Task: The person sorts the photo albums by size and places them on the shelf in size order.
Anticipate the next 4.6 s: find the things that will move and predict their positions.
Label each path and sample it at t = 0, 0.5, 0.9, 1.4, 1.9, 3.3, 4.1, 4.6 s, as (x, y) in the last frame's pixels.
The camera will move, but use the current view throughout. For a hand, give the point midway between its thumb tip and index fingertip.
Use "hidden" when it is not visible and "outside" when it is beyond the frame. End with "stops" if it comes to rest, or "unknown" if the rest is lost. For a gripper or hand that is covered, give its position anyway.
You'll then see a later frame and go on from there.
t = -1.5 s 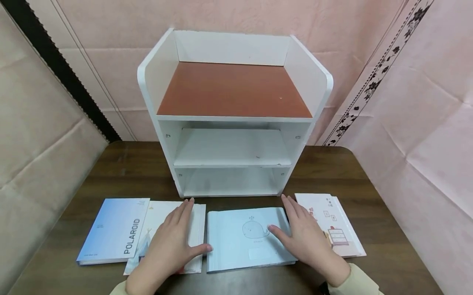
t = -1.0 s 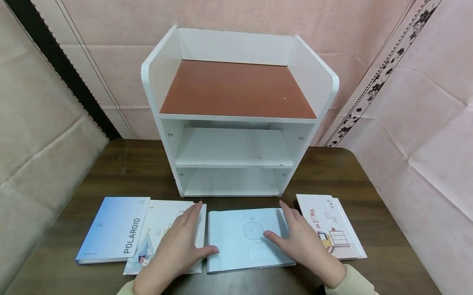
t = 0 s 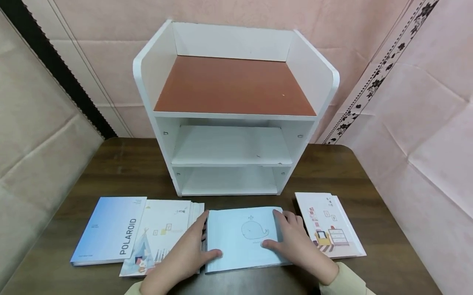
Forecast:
light blue whale album stack: (248, 238) (248, 238) (247, 238) (247, 238) (247, 235) (234, 222) (240, 212) (238, 205)
left hand: (214, 230) (213, 226) (214, 230) (213, 231) (213, 224) (199, 214) (198, 220) (189, 208)
right hand: (266, 226) (265, 226) (265, 226) (265, 226) (272, 220) (266, 225) (272, 214) (274, 209)

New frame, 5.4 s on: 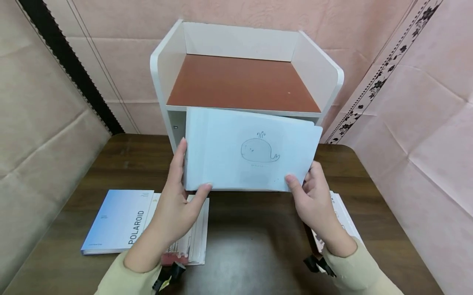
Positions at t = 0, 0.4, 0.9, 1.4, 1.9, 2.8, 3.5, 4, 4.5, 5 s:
light blue whale album stack: (251, 152) (249, 132) (245, 129) (247, 121) (247, 106) (246, 90) stops
left hand: (195, 165) (195, 153) (190, 147) (189, 138) (195, 116) (202, 98) (201, 97) (195, 136) (191, 182) (178, 196)
right hand: (290, 168) (298, 151) (302, 142) (299, 140) (297, 118) (290, 115) (290, 115) (283, 143) (262, 174) (251, 188)

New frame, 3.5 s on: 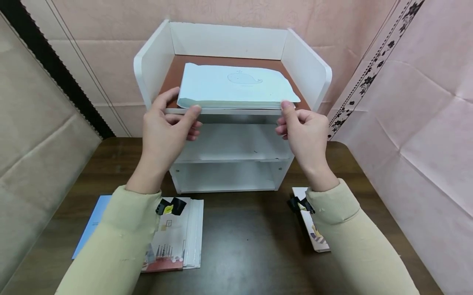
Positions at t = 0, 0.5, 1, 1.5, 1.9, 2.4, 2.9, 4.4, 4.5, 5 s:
white tent-illustrated album stack: (171, 234) (171, 234) (171, 234) (171, 234) (171, 234) (171, 234) (171, 234) (170, 235) (173, 237) (182, 238)
blue Polaroid album: (94, 220) (94, 220) (94, 220) (94, 220) (94, 220) (94, 220) (106, 223) (99, 228) stops
left hand: (189, 98) (184, 138) (182, 185) (170, 200) (164, 205) (162, 209) (154, 215) (155, 217) (157, 217) (160, 217)
right hand: (279, 114) (274, 142) (254, 174) (244, 189) (237, 196) (232, 205) (221, 208) (208, 221) (208, 222) (212, 222)

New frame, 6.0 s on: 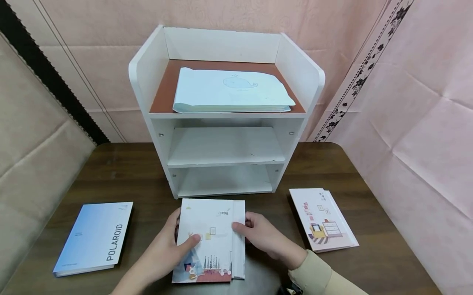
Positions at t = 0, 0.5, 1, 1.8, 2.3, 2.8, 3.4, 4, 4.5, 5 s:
white tent-illustrated album stack: (211, 240) (212, 239) (218, 231) (222, 217) (221, 210) (221, 209) (219, 210) (217, 206) (211, 197) (218, 184)
left hand: (190, 219) (192, 220) (196, 216) (198, 218) (204, 223) (207, 218) (205, 220) (199, 214) (193, 206) (197, 207)
right hand: (230, 223) (231, 223) (234, 213) (239, 200) (239, 194) (239, 193) (237, 192) (234, 197) (231, 206) (237, 195)

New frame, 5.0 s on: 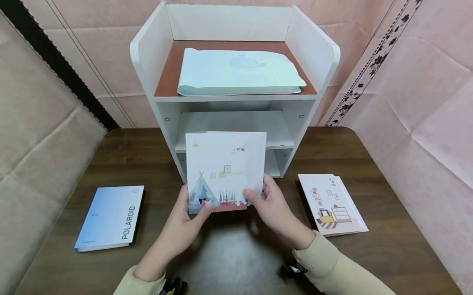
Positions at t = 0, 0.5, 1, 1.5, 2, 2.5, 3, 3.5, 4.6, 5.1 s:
white tent-illustrated album stack: (225, 171) (227, 169) (226, 170) (225, 168) (220, 161) (218, 156) (214, 151) (210, 143) (207, 133) (208, 131)
left hand: (206, 193) (207, 194) (206, 194) (206, 192) (199, 184) (196, 178) (192, 172) (188, 163) (183, 155) (185, 155)
right hand: (244, 182) (245, 180) (244, 180) (243, 178) (241, 178) (239, 176) (236, 170) (231, 163) (228, 158) (232, 157)

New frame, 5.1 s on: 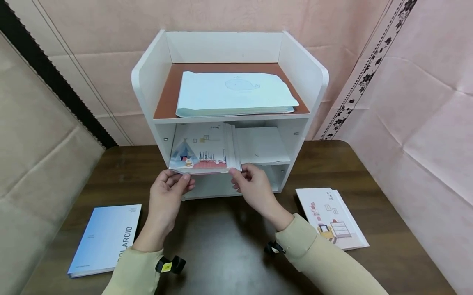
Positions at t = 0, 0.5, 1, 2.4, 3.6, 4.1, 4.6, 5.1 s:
white furniture-illustrated album stack: (332, 218) (332, 218) (332, 218) (326, 221) (322, 220) (319, 221) (315, 223) (306, 222)
left hand: (183, 172) (191, 180) (225, 202) (309, 239) (307, 236) (305, 237) (300, 241) (290, 243)
right hand: (230, 173) (258, 182) (308, 198) (342, 215) (339, 216) (332, 217) (331, 212) (323, 209)

